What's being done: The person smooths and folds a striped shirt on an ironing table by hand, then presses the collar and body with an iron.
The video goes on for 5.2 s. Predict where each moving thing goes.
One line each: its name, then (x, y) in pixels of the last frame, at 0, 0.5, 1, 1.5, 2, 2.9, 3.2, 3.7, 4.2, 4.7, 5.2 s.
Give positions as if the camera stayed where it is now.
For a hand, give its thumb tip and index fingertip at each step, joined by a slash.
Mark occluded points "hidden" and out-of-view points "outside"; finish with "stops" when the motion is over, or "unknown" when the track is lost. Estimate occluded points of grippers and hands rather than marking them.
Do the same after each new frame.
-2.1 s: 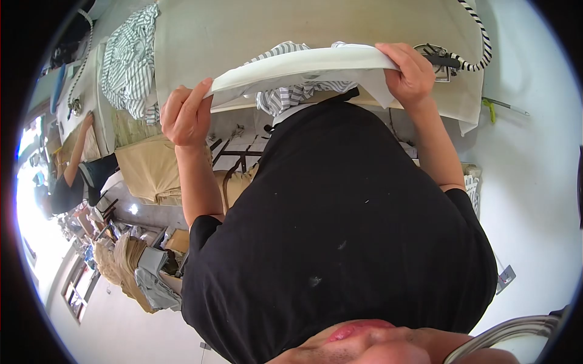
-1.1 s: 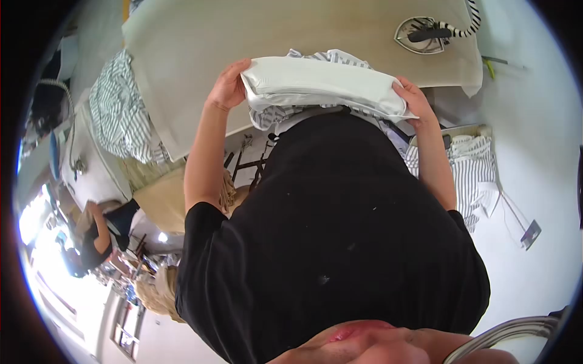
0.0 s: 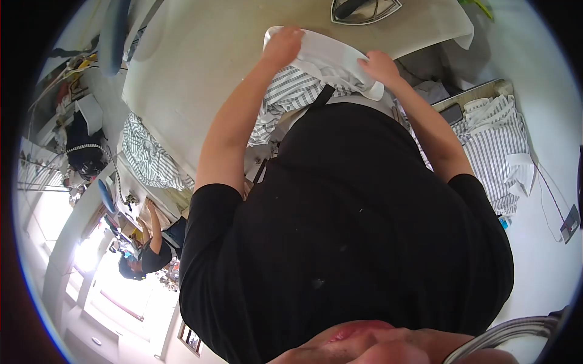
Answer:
striped shirt with white collar: (305, 80) (297, 82) (287, 83) (291, 77) (294, 75) (284, 81) (282, 80) (286, 80) (287, 79) (277, 82) (251, 100)
steam iron with black handle: (364, 8) (364, 8) (364, 8) (364, 8) (346, 7) (313, 38) (309, 38) (325, 38) (321, 31) (329, 0) outside
left hand: (297, 43)/(298, 35) (289, 54)/(283, 44) (262, 49)/(257, 48) (274, 35)/(264, 30) (276, 36)/(268, 33) (266, 37)/(264, 42) (261, 36)/(258, 35) (275, 28)/(270, 28) (269, 28)/(266, 30) (250, 46)/(251, 43) (252, 122)/(250, 120)
right hand: (359, 60)/(367, 62) (329, 39)/(337, 42) (329, 40)/(334, 39) (341, 46)/(347, 39) (340, 8)/outside (293, 44)/(298, 35) (291, 39)/(295, 27) (302, 38)/(307, 22) (302, 30)/(302, 24) outside (296, 73)/(280, 70)

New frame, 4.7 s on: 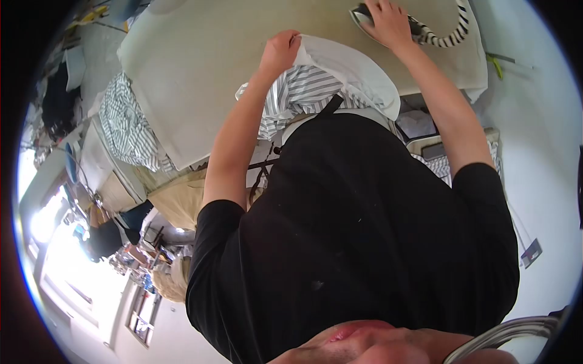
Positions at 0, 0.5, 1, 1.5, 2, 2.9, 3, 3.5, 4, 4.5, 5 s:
striped shirt with white collar: (312, 84) (264, 103) (251, 120) (229, 143) (227, 147) (233, 144) (233, 141) (290, 102) (331, 90) (304, 85) (293, 89)
steam iron with black handle: (383, 24) (394, 28) (394, 28) (394, 28) (394, 28) (394, 28) (394, 28) (394, 28) (394, 28) (390, 27) (374, 53)
left hand: (299, 38)/(299, 35) (273, 116)/(273, 114) (282, 96)/(281, 91) (270, 92)/(277, 98) (274, 114)/(278, 116) (279, 107)/(282, 114) (275, 100)/(280, 110) (309, 50)/(303, 55) (348, 65)/(343, 49) (362, 87)/(346, 62) (356, 98)/(346, 84)
right hand: (368, 15)/outside (338, 82)/(325, 74) (326, 89)/(323, 82) (312, 92)/(322, 98) (315, 113)/(320, 112) (309, 103)/(316, 104) (315, 101)/(322, 104) (360, 84)/(363, 85) (370, 86)/(370, 89) (390, 25)/(384, 4) (362, 55)/(364, 39)

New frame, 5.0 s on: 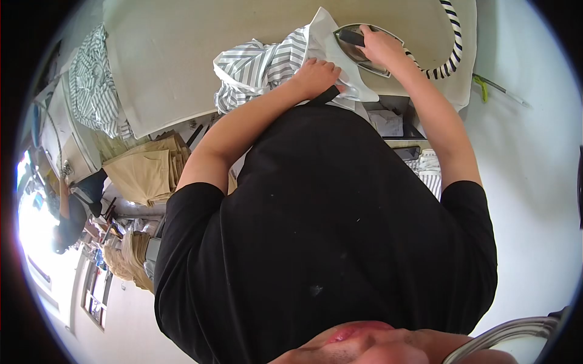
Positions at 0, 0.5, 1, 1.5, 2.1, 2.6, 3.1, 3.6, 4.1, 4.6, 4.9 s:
striped shirt with white collar: (281, 66) (288, 72) (314, 77) (314, 77) (296, 62) (294, 63) (294, 63) (286, 60) (287, 54) (284, 57) (286, 61)
steam iron with black handle: (368, 48) (357, 49) (379, 42) (376, 62) (367, 52) (364, 37) (354, 10) (349, 15) (357, 12) (358, 12) (351, 16)
left hand: (341, 88)/(333, 72) (308, 34)/(297, 25) (309, 48)/(307, 36) (315, 320)/outside (318, 5)/outside outside (314, 7)/(307, 7) (342, 72)/(342, 56) (321, 72)/(321, 67) (309, 77)/(309, 72) (337, 70)/(336, 66)
right hand: (358, 47)/(364, 32) (350, 44)/(347, 35) (382, 37)/(383, 23) (373, 61)/(372, 42) (364, 48)/(370, 39) (362, 33)/(365, 25) (351, 3)/outside (345, 8)/(342, 4) (359, 3)/outside (361, 5)/outside (347, 12)/(342, 7)

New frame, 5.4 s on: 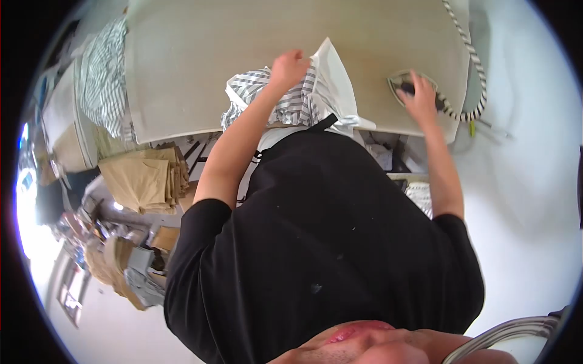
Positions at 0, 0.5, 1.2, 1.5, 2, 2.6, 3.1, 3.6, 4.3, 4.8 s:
striped shirt with white collar: (293, 96) (280, 61) (244, 27) (227, 45) (283, 61) (282, 62) (275, 62) (276, 32) outside (270, 25)
steam iron with black handle: (414, 90) (423, 102) stops
left hand: (310, 61)/(302, 56) outside (249, 76)/(253, 71) (151, 89)/(154, 71) (209, 109)/(200, 99) (238, 107)/(240, 108) (246, 123)/(247, 125) (162, 46)/(159, 48) (67, 125)/(63, 111) (174, 97)/(175, 87)
right hand: (400, 89)/(409, 77) (365, 107)/(365, 106) (284, 64)/(283, 60) (358, 57)/(362, 53) (370, 100)/(378, 95) (295, 119)/(286, 108) (292, 109)/(295, 106) (407, 13)/(408, 8) (500, 96)/(504, 78) (379, 87)/(374, 78)

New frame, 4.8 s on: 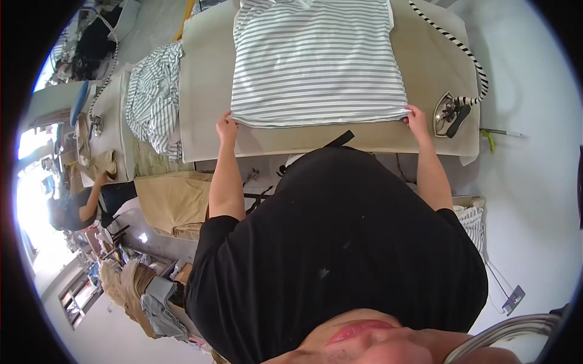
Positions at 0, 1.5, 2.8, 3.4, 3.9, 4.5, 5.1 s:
striped shirt with white collar: (316, 62) (321, 85) (319, 67) (320, 84) (322, 83) (320, 73) (321, 82)
left hand: (229, 118)/(231, 110) (231, 120)/(229, 114) (290, 103)/(293, 89) (289, 122)/(293, 115) (234, 113)/(219, 111) (234, 118)/(233, 120) (231, 121)/(231, 124)
right hand: (409, 112)/(404, 105) (408, 109)/(407, 108) (375, 96)/(370, 87) (386, 114)/(384, 108) (404, 110)/(408, 112) (406, 109)/(407, 114) (410, 117)/(412, 123)

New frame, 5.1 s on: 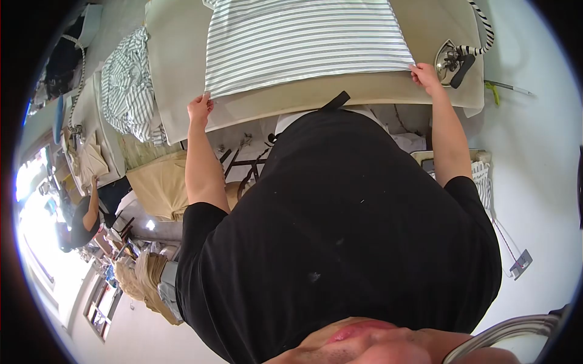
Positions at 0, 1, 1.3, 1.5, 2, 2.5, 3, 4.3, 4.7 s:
striped shirt with white collar: (302, 35) (310, 59) (309, 58) (309, 58) (290, 36) (266, 39) (255, 31) (248, 44) (271, 33)
left hand: (209, 92)/(210, 95) (219, 108)/(213, 107) (292, 103)/(291, 97) (306, 105)/(306, 101) (252, 114)/(248, 110) (225, 111)/(220, 115) stops
right hand: (408, 65)/(411, 72) (410, 83)/(416, 83) (343, 90)/(346, 87) (325, 97)/(329, 95) (313, 92)/(317, 88) (204, 18)/(207, 18) outside (193, 22)/(196, 22) (270, 33)/(270, 26)

